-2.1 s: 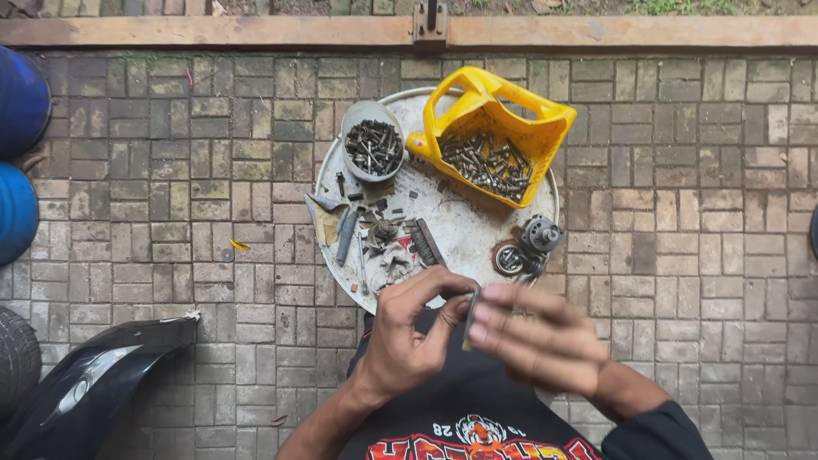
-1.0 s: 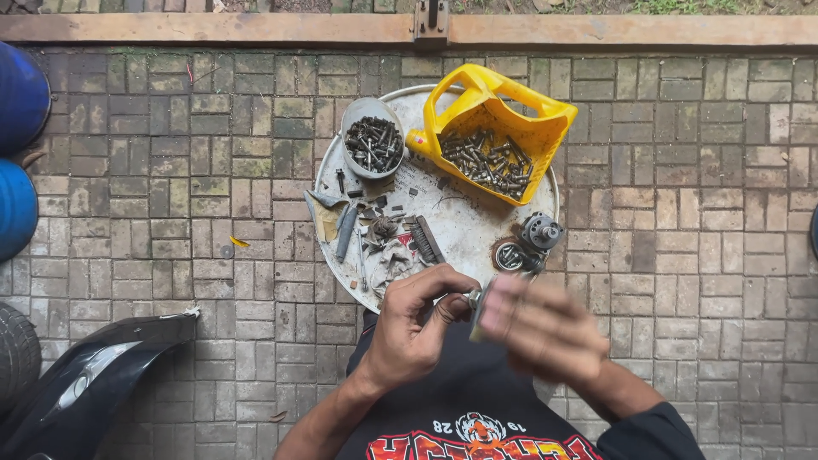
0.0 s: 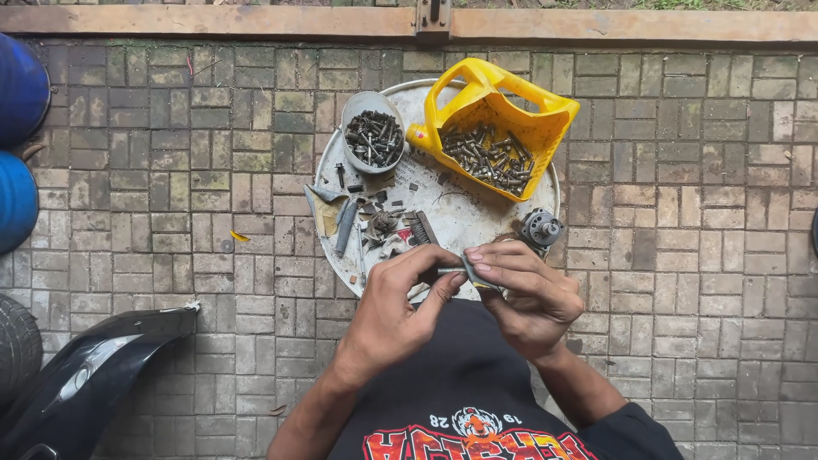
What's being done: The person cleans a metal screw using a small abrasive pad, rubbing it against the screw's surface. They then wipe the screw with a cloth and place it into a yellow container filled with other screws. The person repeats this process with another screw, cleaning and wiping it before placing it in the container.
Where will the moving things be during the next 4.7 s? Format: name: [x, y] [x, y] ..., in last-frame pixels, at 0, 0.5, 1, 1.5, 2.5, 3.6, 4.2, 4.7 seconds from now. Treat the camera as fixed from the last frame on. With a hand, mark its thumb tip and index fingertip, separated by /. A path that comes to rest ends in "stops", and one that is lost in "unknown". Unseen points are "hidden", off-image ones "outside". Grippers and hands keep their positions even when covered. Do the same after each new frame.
silver metal screw: [452, 270] [463, 286] [468, 293] [475, 296] [478, 291] [459, 272] [453, 276] [458, 281]
gray abrasive pad: [478, 275] [469, 310] [479, 316] [485, 318] [481, 321] [504, 284] [461, 316] [476, 299]
left hand: [461, 266]/[463, 268] [460, 274]/[466, 289] [445, 283]/[450, 300] [450, 285]/[466, 298] [454, 283]/[467, 296] [460, 265]/[466, 270] [457, 275]/[457, 276] [462, 281]/[462, 279]
right hand: [465, 281]/[474, 273] [498, 346]/[467, 317] [489, 317]/[482, 306] [498, 331]/[488, 316] [505, 336]/[486, 333] [503, 275]/[503, 290] [475, 325]/[464, 314] [494, 323]/[480, 296]

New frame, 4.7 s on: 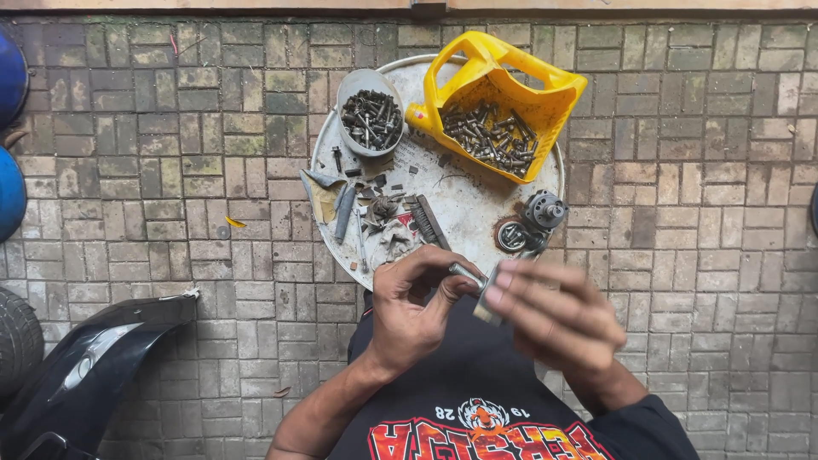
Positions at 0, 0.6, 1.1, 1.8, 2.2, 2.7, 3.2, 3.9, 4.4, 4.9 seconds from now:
silver metal screw: [468, 275] [467, 270] [466, 264] [464, 260] [471, 265] [473, 270] [478, 269] [455, 259] [413, 266] [420, 287]
gray abrasive pad: [488, 295] [484, 304] [522, 276] [531, 271] [508, 278] [504, 280] [495, 298] [483, 230] [462, 255] [487, 256]
left hand: [472, 275]/[472, 273] [463, 265]/[470, 267] [468, 260]/[477, 262] [466, 255]/[470, 257] [471, 260]/[474, 259] [476, 267]/[478, 269] [476, 263]/[479, 265] [474, 238]/[461, 225] [457, 243]/[453, 245] [424, 268]/[428, 249]
right hand: [508, 319]/[492, 291] [508, 315]/[478, 315] [532, 277]/[594, 254] [513, 256]/[519, 259] [521, 281]/[501, 279] [523, 288]/[498, 287] [513, 314]/[489, 308] [485, 232]/[490, 209] [484, 253]/[484, 240] [493, 248]/[488, 247]

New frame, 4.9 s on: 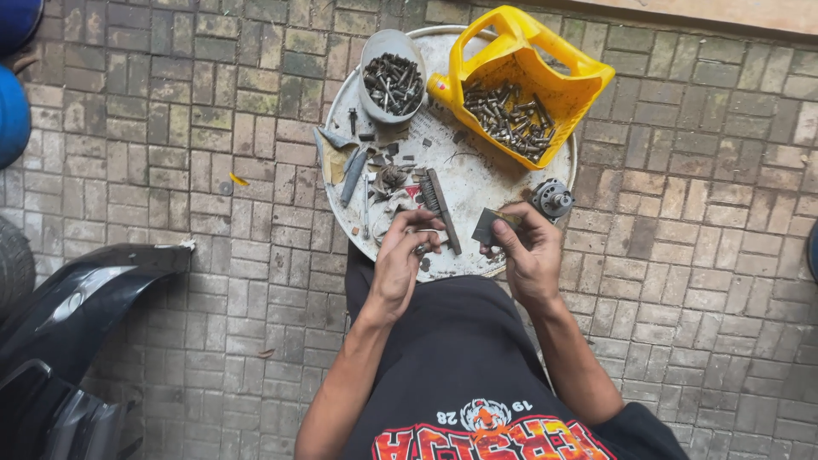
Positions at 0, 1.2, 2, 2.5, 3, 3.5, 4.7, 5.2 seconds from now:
silver metal screw: [421, 250] [339, 172] [319, 165] [332, 166] [340, 168] [348, 167] [344, 160] [341, 155]
gray abrasive pad: [491, 227] [349, 171] [352, 163] [350, 181] [365, 180] [385, 170] [374, 165] [374, 174]
left hand: [427, 233]/[433, 215] [350, 189]/[352, 160] [330, 159]/[325, 163] [339, 157]/[339, 159] [349, 160]/[347, 165] [355, 154]/[354, 158] [353, 153]/[349, 153] [351, 155]/[350, 149]
right hand: [497, 220]/[492, 219] [348, 194]/[327, 190] [347, 188]/[342, 177] [331, 198]/[324, 193] [338, 197]/[332, 189] [372, 181]/[356, 173] [354, 181]/[342, 174] [353, 211]/[342, 193]

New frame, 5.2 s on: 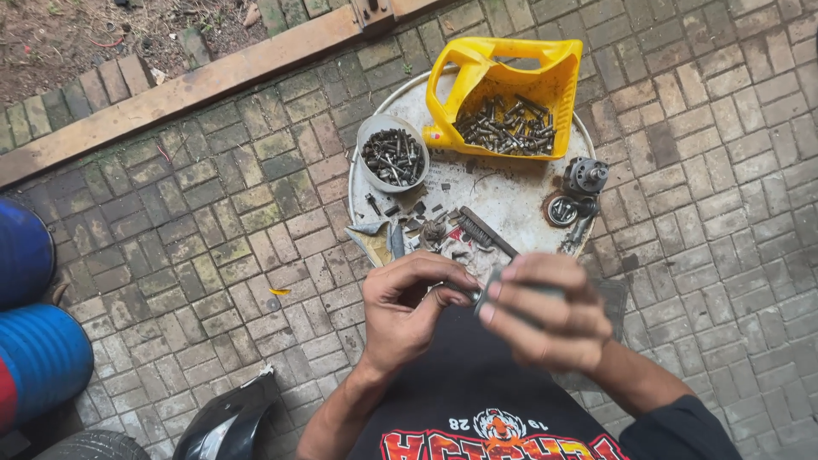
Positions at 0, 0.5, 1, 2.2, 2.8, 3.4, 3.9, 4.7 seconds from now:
silver metal screw: [465, 293] [467, 291] [478, 288] [482, 301] [487, 299] [487, 304] [490, 305] [493, 309]
gray abrasive pad: [502, 294] [500, 310] [521, 281] [514, 308] [521, 324] [519, 319] [520, 322] [523, 335]
left hand: [473, 288]/[470, 283] [472, 289]/[468, 286] [476, 285]/[472, 277] [462, 288]/[476, 298] [460, 293]/[478, 305] [460, 295]/[479, 308] [460, 297]/[480, 310] [465, 299]/[485, 312]
right hand: [510, 340]/[483, 324] [484, 336]/[472, 343] [529, 289]/[500, 304] [495, 326]/[489, 328] [498, 327]/[488, 348] [497, 325]/[493, 336] [501, 325]/[494, 339] [506, 336]/[496, 353]

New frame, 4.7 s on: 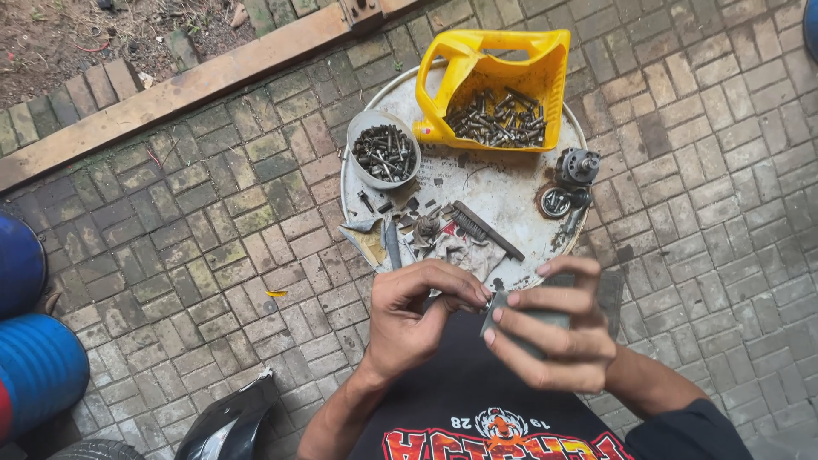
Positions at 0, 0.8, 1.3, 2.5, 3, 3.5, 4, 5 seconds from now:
gray abrasive pad: [515, 325] [517, 317] [514, 332] [519, 308] [516, 327] [532, 298] [561, 287] [530, 299]
left hand: [456, 291]/[476, 303] [456, 295]/[480, 304] [457, 294]/[477, 306] [463, 286]/[475, 298] [464, 289]/[476, 301] [464, 293]/[479, 307] [478, 293]/[481, 304] [467, 289]/[475, 312]
right hand: [497, 327]/[488, 344] [498, 325]/[492, 335] [496, 335]/[486, 355] [515, 326]/[494, 332] [501, 334]/[490, 348] [541, 315]/[503, 317] [555, 303]/[539, 304] [525, 315]/[503, 320]

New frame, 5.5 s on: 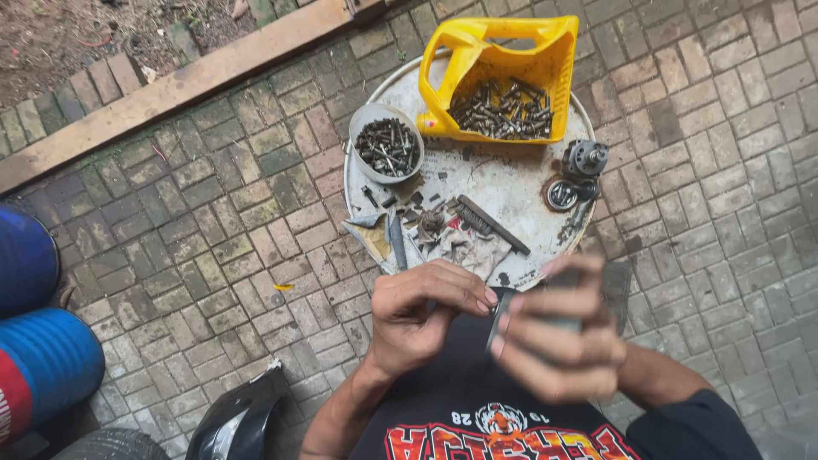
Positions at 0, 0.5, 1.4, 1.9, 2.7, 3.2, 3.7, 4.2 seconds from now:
silver metal screw: [492, 307] [501, 319] [491, 320] [507, 332] [499, 338] [497, 304] [492, 291] [471, 285]
gray abrasive pad: [521, 326] [550, 309] [532, 281] [530, 302] [547, 266] [534, 294] [536, 293] [516, 286]
left hand: [464, 286]/[480, 311] [482, 298]/[485, 324] [486, 313]/[483, 312] [483, 314]/[498, 341] [487, 348]/[495, 362] [466, 324]/[440, 328] [416, 276]/[411, 257] [475, 288]/[474, 267]
right hand: [510, 343]/[496, 354] [553, 328]/[539, 332] [536, 293]/[523, 290] [510, 313]/[513, 310] [544, 266]/[540, 249] [508, 315]/[518, 285] [502, 301]/[510, 281] [487, 295]/[496, 274]

